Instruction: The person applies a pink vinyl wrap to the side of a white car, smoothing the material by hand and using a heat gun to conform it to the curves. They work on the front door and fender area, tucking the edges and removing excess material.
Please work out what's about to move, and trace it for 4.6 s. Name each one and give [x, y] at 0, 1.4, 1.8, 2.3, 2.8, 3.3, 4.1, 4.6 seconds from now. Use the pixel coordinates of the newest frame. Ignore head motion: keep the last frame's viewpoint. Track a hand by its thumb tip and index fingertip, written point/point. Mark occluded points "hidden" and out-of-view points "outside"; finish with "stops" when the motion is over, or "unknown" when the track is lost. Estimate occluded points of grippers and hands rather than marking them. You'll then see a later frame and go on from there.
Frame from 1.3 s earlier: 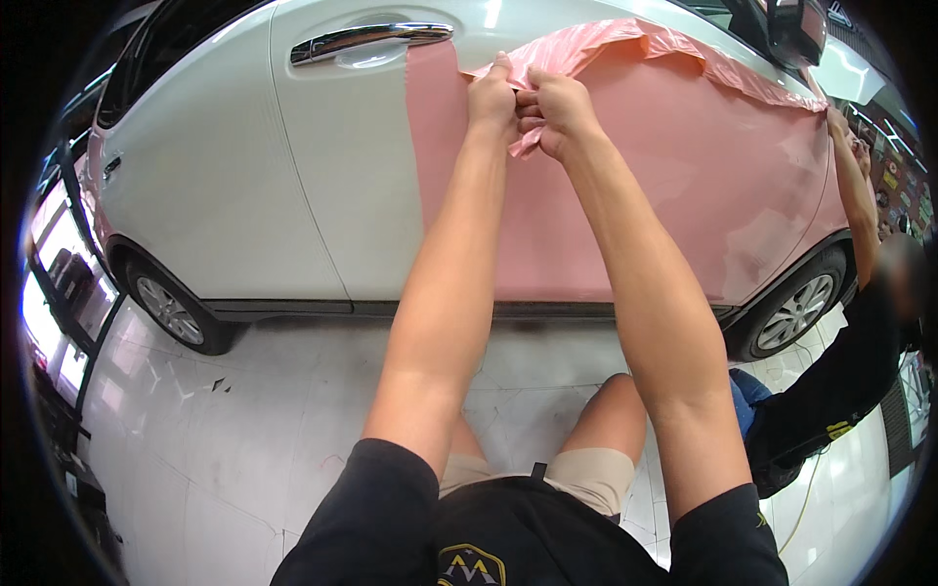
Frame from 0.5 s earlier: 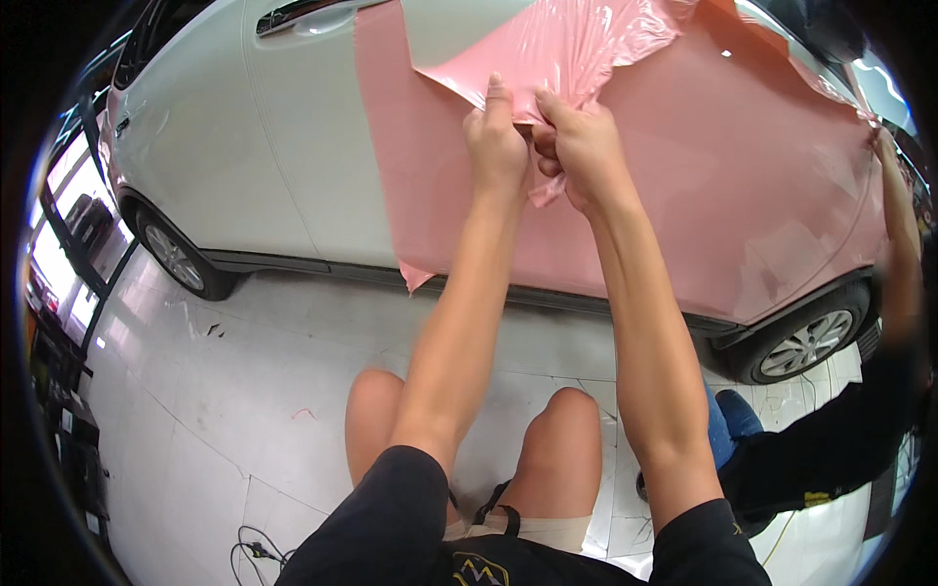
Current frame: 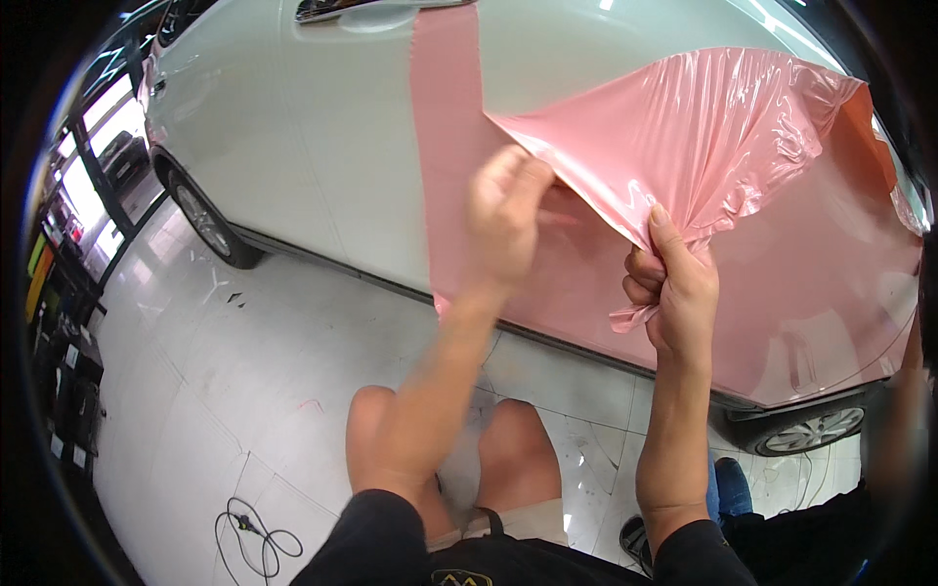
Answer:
pink vinyl wrap sheet: [696, 154] [727, 171] [721, 149] [717, 126] [690, 75] [721, 158] [694, 150] [694, 139]
left hand: [554, 166]/[561, 156] [510, 196]/[527, 167] [503, 137]/[556, 151] [495, 126]/[526, 135] [423, 94]/[464, 109] [543, 131]/[563, 161] [516, 177]/[534, 187] [510, 177]/[528, 196]
right hand: [657, 207]/[657, 237] [668, 250]/[650, 280] [629, 227]/[609, 246] [642, 242]/[612, 221] [560, 179]/[546, 163] [645, 248]/[650, 244] [657, 249]/[649, 263] [653, 260]/[634, 239]

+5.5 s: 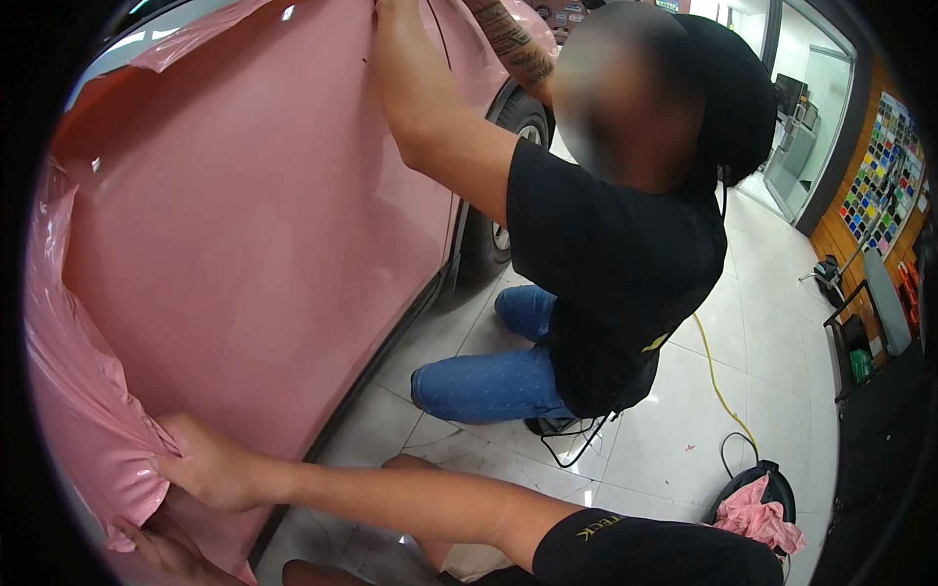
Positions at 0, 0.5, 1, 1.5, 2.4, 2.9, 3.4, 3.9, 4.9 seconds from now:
pink vinyl wrap sheet: [103, 352] [100, 354] [104, 355] [103, 360] [95, 363] [94, 355] [95, 424] [90, 353] [85, 441]
right hand: [160, 471]/[152, 470] [156, 476]/[141, 470] [157, 463]/[136, 447] [156, 469]/[134, 458] [154, 489]/[121, 464] [147, 488]/[126, 475] [149, 498]/[165, 492] [140, 493]/[143, 496] [158, 511]/[168, 520]

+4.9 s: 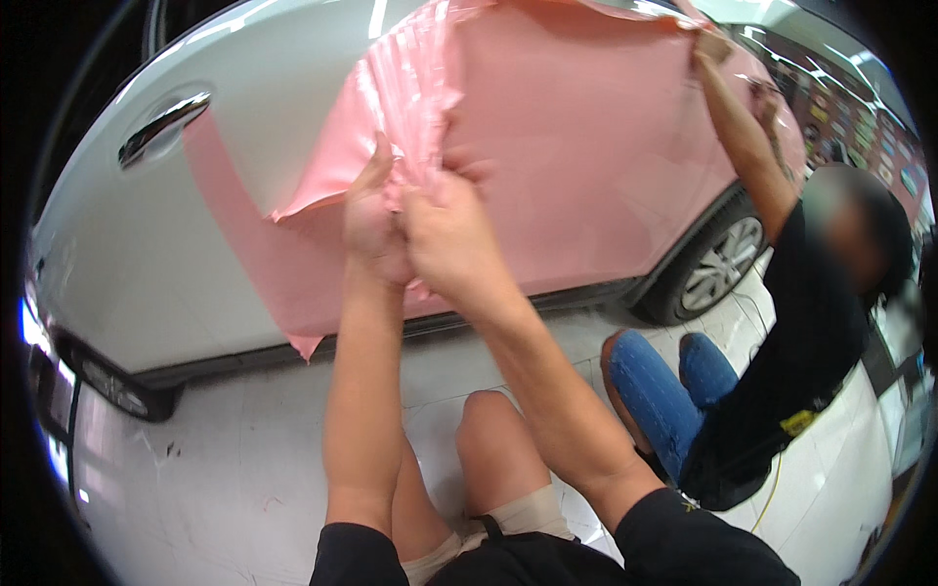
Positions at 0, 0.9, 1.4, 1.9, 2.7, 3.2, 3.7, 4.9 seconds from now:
pink vinyl wrap sheet: [403, 117] [414, 119] [432, 151] [429, 136] [430, 127] [444, 129] [456, 166] [522, 116]
left hand: [379, 136]/[450, 131] [329, 234]/[341, 229] [400, 276]/[444, 286] [446, 292]/[521, 290] [454, 193]/[485, 219] [436, 197]/[465, 219] [451, 243]/[477, 256] [543, 36]/outside
right hand: [405, 186]/[393, 202] [321, 281]/[331, 291] [418, 290]/[426, 309] [501, 279]/[475, 263] [469, 76]/[473, 105] [462, 68]/[474, 96] [498, 103]/[490, 130] [529, 23]/[516, 20]

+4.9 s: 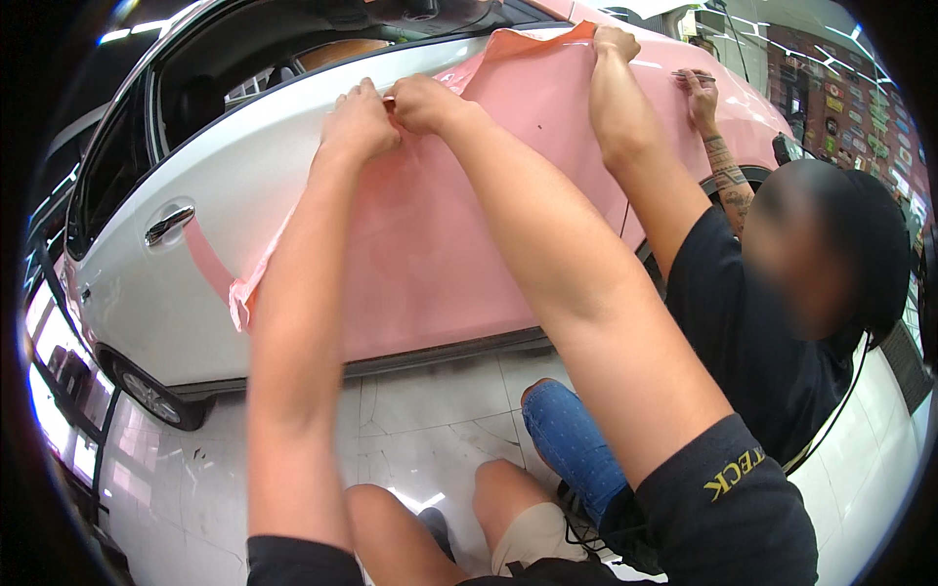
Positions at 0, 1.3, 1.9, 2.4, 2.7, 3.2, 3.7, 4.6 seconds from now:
pink vinyl wrap sheet: [403, 198] [405, 203] [435, 209] [380, 214] [374, 227] [380, 230] [378, 221] [381, 248]
left hand: [397, 128]/[368, 87] [375, 125]/[376, 124] [432, 113]/[427, 100] [452, 132]/[453, 129] [479, 150]/[477, 136] [460, 127]/[461, 128] [456, 168]/[461, 146] [285, 280]/[302, 271]
right hand: [397, 113]/[393, 110] [458, 79]/[436, 52] [463, 102]/[447, 104] [489, 121]/[471, 114] [502, 139]/[486, 120] [489, 114]/[479, 105] [499, 140]/[475, 127] [409, 283]/[397, 275]

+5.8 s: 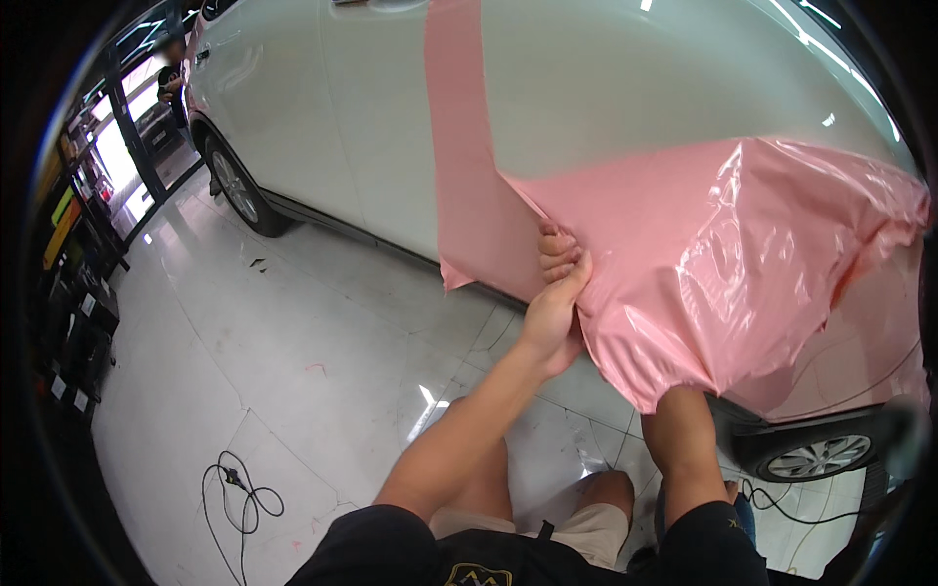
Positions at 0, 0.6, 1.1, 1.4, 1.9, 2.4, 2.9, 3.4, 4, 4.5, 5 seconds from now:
pink vinyl wrap sheet: [725, 264] [716, 256] [727, 236] [745, 231] [721, 270] [733, 253] [721, 249] [741, 209] [737, 254] [789, 219] [659, 265]
left hand: [594, 258]/[601, 265] [565, 175]/[577, 205] [573, 166]/[594, 190] [572, 199]/[590, 231] [547, 194]/[570, 210] [550, 200]/[547, 223] [532, 200]/[539, 214] [551, 211]/[567, 216] [536, 215]/[551, 228] [551, 222]/[569, 242] [566, 241]/[575, 267]
right hand: [668, 295]/[636, 286] [604, 250]/[573, 248] [617, 259]/[588, 261] [630, 267]/[603, 272] [604, 260]/[582, 276] [568, 211]/[535, 216] [573, 205]/[549, 200] [601, 217]/[586, 209] [593, 281]/[577, 281] outside outside

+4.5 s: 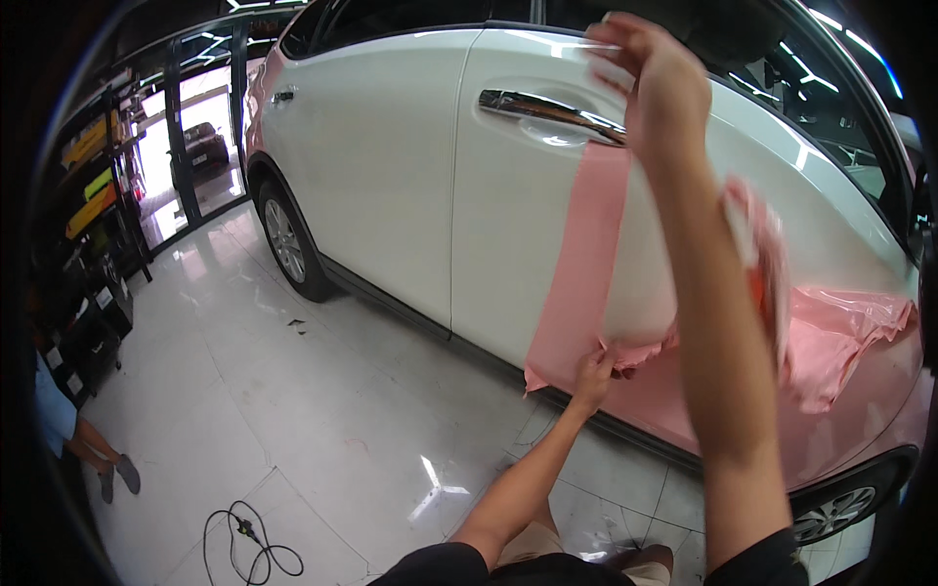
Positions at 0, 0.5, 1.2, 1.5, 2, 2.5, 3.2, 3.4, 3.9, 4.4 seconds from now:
pink vinyl wrap sheet: [799, 337] [698, 379] [712, 380] [738, 376] [732, 385] [789, 290] stops
left hand: [616, 346]/[627, 362] [627, 362]/[629, 383] [629, 362]/[633, 382] [623, 357]/[628, 375] [605, 353]/[611, 365] [549, 387]/[548, 406] [605, 51]/[604, 52] [609, 71]/[601, 74] [631, 79]/[619, 82] [641, 73]/[628, 82]
right hand: [635, 41]/[608, 34] [534, 21]/[528, 22] [590, 4]/[606, 12] [683, 51]/[697, 65] [701, 71]/[711, 89] [709, 97]/[716, 92] [713, 77]/[712, 94] outside/[643, 8] [471, 16]/[493, 24] [469, 13]/[486, 13]

